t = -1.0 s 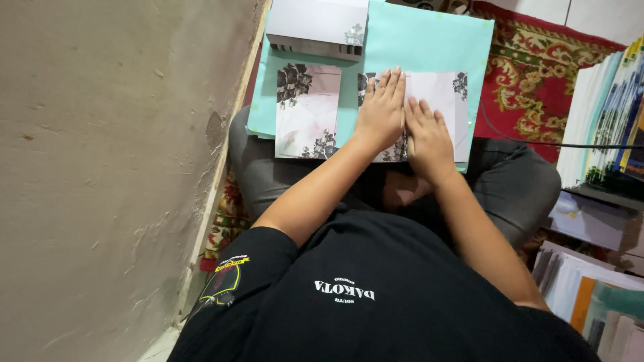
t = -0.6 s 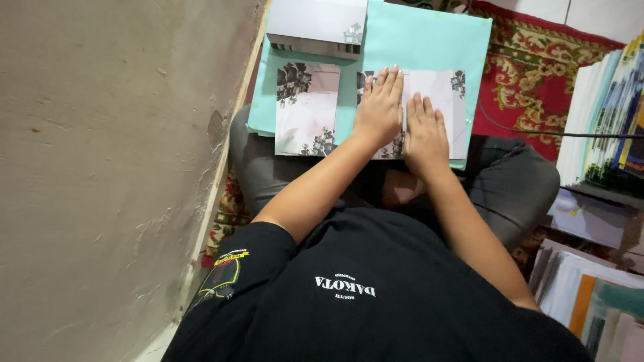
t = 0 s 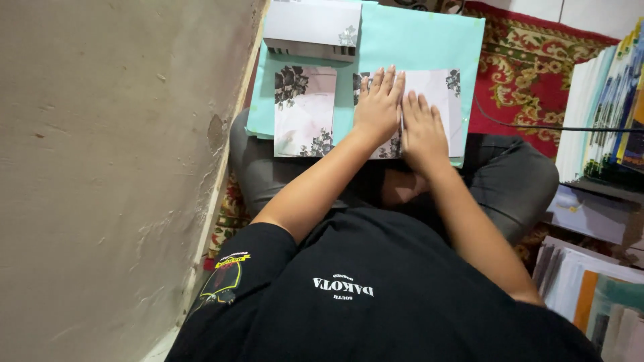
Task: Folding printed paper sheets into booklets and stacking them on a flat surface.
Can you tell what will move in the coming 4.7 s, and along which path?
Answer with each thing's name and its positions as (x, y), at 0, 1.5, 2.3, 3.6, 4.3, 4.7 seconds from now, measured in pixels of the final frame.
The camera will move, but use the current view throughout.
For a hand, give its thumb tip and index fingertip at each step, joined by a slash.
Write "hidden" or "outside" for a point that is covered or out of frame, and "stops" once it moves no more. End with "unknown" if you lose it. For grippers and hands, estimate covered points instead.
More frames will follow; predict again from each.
floral printed paper sheet: (378, 115) (378, 115) (379, 115) (376, 116) (372, 129) (303, 125)
left hand: (400, 100)/(403, 73) (395, 97)/(394, 68) (396, 95)/(392, 65) (393, 96)/(392, 65) (384, 165)/(401, 144) (326, 142)/(337, 124)
right hand: (405, 127)/(405, 97) (412, 156)/(402, 122) (410, 150)/(407, 117) (405, 133)/(402, 99) (417, 127)/(410, 110) (413, 127)/(412, 111)

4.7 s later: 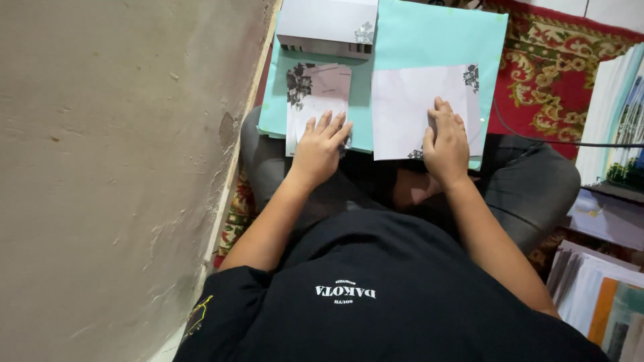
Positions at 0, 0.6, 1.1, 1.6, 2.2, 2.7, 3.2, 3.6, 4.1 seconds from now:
floral printed paper sheet: (425, 113) (425, 113) (428, 110) (416, 108) (417, 109) (395, 111) (391, 116) stops
left hand: (339, 143)/(351, 125) (423, 127)/(430, 96) (418, 126)/(420, 97) (418, 125)/(420, 98) (419, 127)/(421, 97) (378, 94)/(369, 67) (414, 105)/(415, 73) (408, 103)/(406, 73) (410, 101)/(407, 73)
right hand: (429, 129)/(428, 113) (432, 129)/(431, 110) (468, 112)/(480, 97) (466, 125)/(490, 87) (447, 124)/(438, 100) (412, 143)/(416, 112) (423, 151)/(415, 117) (416, 112)/(411, 82) (424, 140)/(414, 105)

